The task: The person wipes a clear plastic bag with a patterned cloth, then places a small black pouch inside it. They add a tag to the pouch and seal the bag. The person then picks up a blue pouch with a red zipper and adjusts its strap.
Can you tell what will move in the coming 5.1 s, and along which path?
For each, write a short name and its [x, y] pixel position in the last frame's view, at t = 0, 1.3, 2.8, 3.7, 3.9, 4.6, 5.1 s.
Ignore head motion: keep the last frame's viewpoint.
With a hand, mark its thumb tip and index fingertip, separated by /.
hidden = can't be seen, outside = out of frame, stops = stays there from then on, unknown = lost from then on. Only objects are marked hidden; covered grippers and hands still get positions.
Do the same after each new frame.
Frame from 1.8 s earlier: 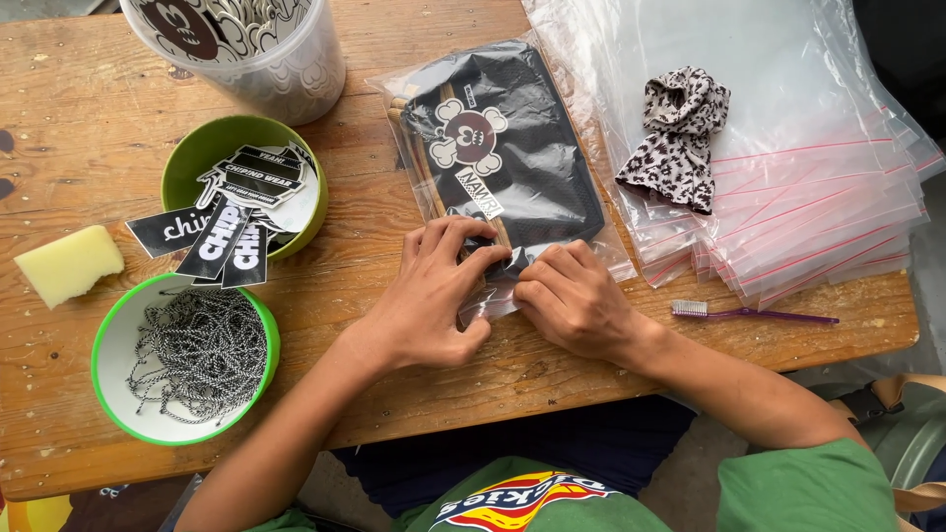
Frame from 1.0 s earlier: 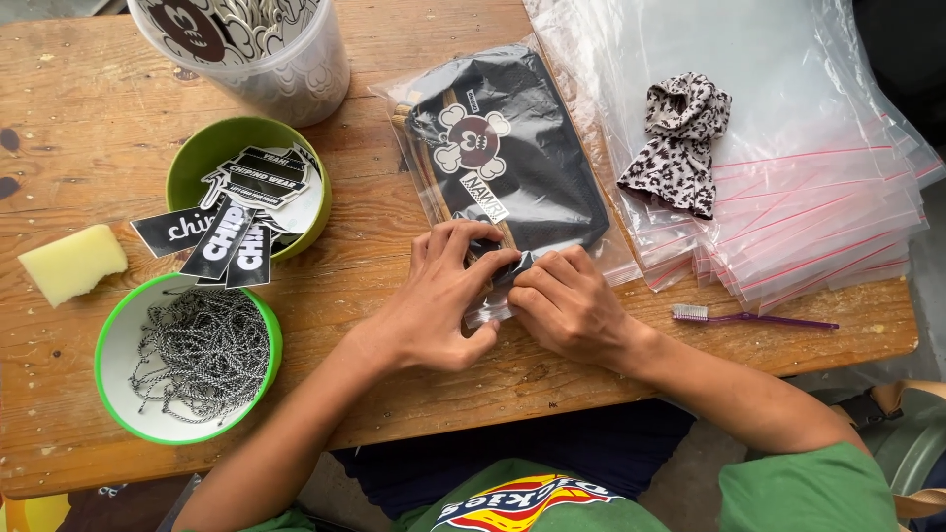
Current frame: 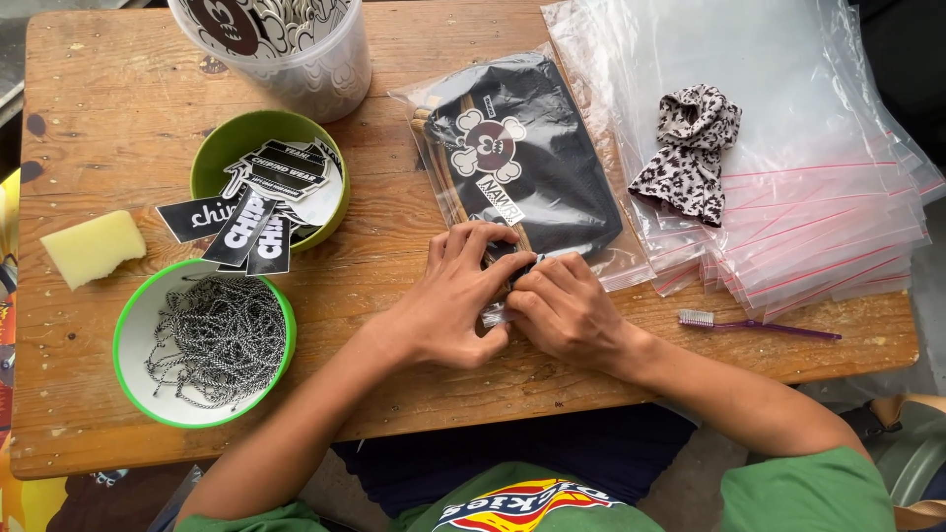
black pouch in clear plastic bag: [520, 174] [559, 226] [490, 271] [495, 271] [496, 270] [501, 266] [524, 289]
left hand: [499, 337]/[534, 260] [566, 321]/[569, 255] [496, 274]/[494, 199] [492, 247]/[511, 188] [491, 249]/[510, 192] [499, 300]/[490, 283] [508, 326]/[497, 317]
right hand: [504, 299]/[506, 296] [648, 185]/[668, 175] [481, 321]/[501, 215] [484, 321]/[506, 232] [485, 322]/[505, 236] [497, 321]/[513, 239] [427, 204]/[445, 217]

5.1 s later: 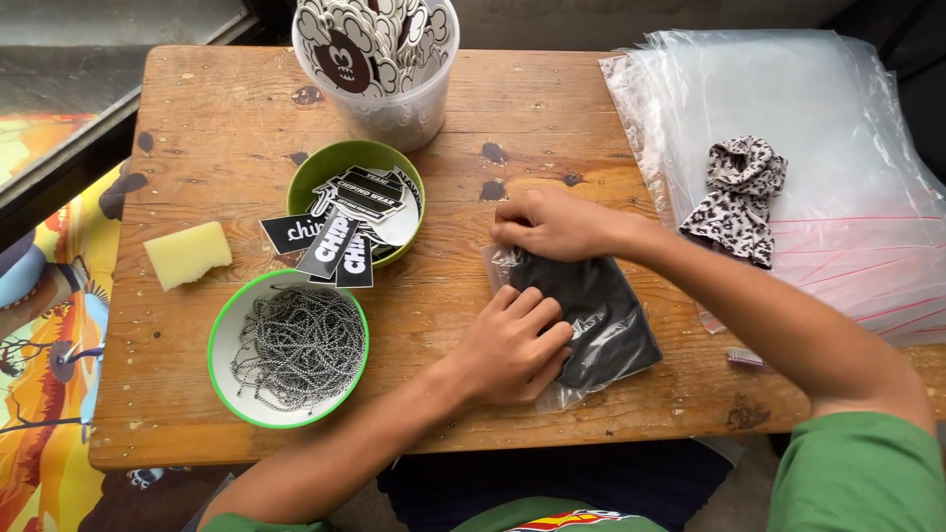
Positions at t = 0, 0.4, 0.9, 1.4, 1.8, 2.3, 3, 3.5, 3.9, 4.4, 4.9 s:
black pouch in clear plastic bag: [576, 318] [577, 318] [581, 320] [584, 321] [587, 322] [569, 301] [649, 384] [520, 349] [380, 347] hidden hidden
left hand: [568, 351]/[558, 342] [567, 350]/[558, 341] [568, 351]/[559, 342] [571, 351]/[561, 342] [572, 350]/[560, 345] [509, 280]/[494, 260] [492, 386]/[492, 384] [374, 380]/[372, 387] [278, 408]/[272, 396] [735, 487]/[762, 472] outside
right hand: [494, 232]/[508, 245] [497, 250]/[508, 251] [503, 254]/[511, 255] [505, 265]/[514, 262] [509, 270]/[516, 268] [550, 339]/[586, 222] [799, 358]/[780, 333] [652, 320]/[640, 292] [653, 286]/[638, 258] outside outside

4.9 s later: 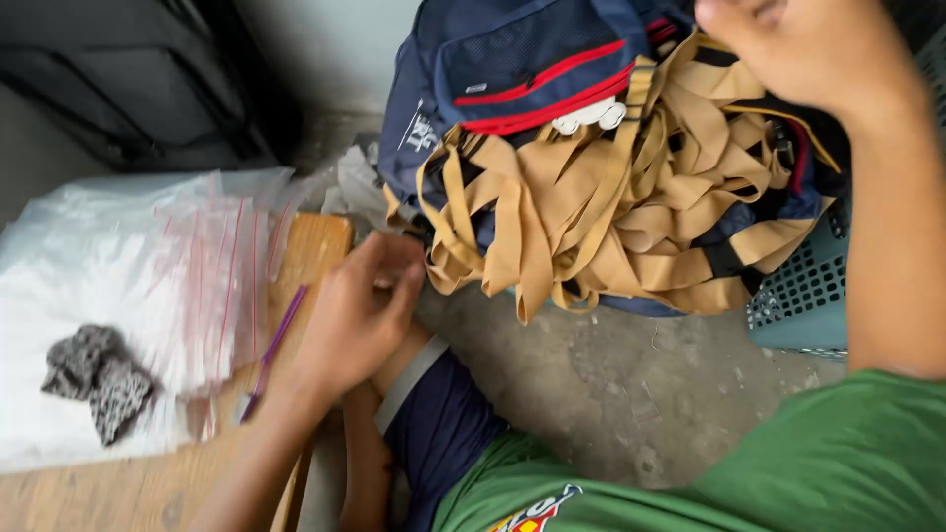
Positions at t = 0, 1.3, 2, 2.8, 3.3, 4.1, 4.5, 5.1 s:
blue pouch with red zipper and tan strap: [544, 62] outside outside outside outside outside outside outside
left hand: [414, 270]/[421, 262] outside outside outside outside outside outside outside
right hand: [711, 11]/[723, 13] [148, 303]/[106, 246] outside outside outside outside outside outside

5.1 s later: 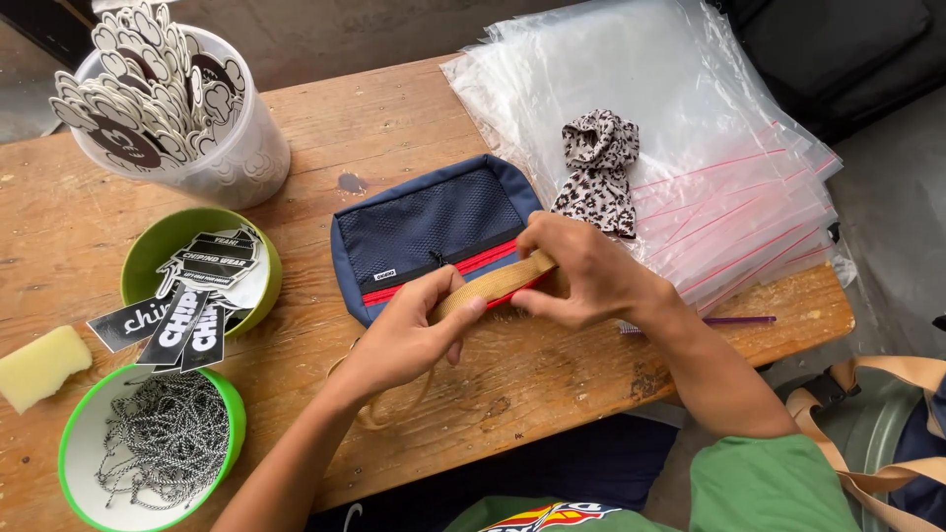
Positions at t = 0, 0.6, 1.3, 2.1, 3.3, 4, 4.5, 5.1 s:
blue pouch with red zipper and tan strap: [438, 238] [444, 239] [445, 259] [442, 243] [440, 246] [429, 249] [457, 241] [453, 242]
left hand: [485, 306]/[471, 322] [476, 288]/[479, 317] [495, 306]/[498, 328] [473, 284]/[477, 304] [440, 325]/[432, 305] [422, 324]/[422, 321] [426, 284]/[424, 287] [434, 292]/[430, 292]
right hand: [514, 291]/[525, 259] [547, 244]/[553, 239] [591, 215]/[582, 209] [510, 281]/[522, 264] [553, 266]/[494, 253] [510, 283]/[479, 234] [477, 296]/[475, 297] [475, 283]/[471, 280]

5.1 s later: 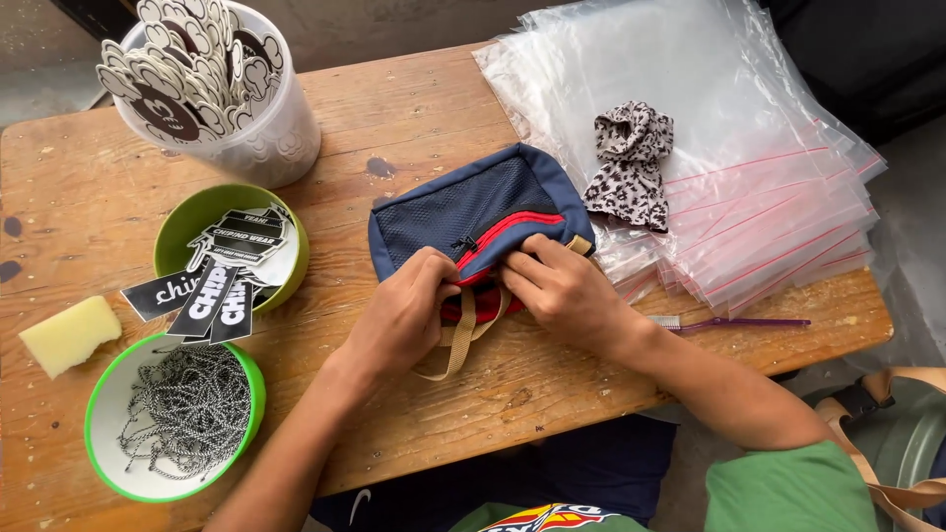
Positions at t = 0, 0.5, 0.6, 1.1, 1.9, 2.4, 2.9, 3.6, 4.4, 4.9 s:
blue pouch with red zipper and tan strap: [480, 232] [477, 224] [475, 224] [477, 232] [477, 233] [473, 237] [489, 239] [493, 234] [473, 244] [467, 249]
left hand: [459, 282]/[455, 282] [456, 278]/[452, 281] [456, 279]/[450, 282] [478, 350]/[453, 285] [457, 313]/[450, 296] [462, 315]/[448, 301] [416, 366]/[467, 291] [468, 335]/[458, 325] [437, 331]/[440, 285] [423, 324]/[428, 286]
right hand: [502, 274]/[497, 272] [517, 268]/[510, 268] [522, 262]/[516, 269] [579, 235]/[564, 226] [565, 247]/[564, 238] [532, 286]/[519, 227] [499, 279]/[512, 279] [521, 274]/[533, 285] [510, 289]/[511, 283] [524, 294]/[519, 276]

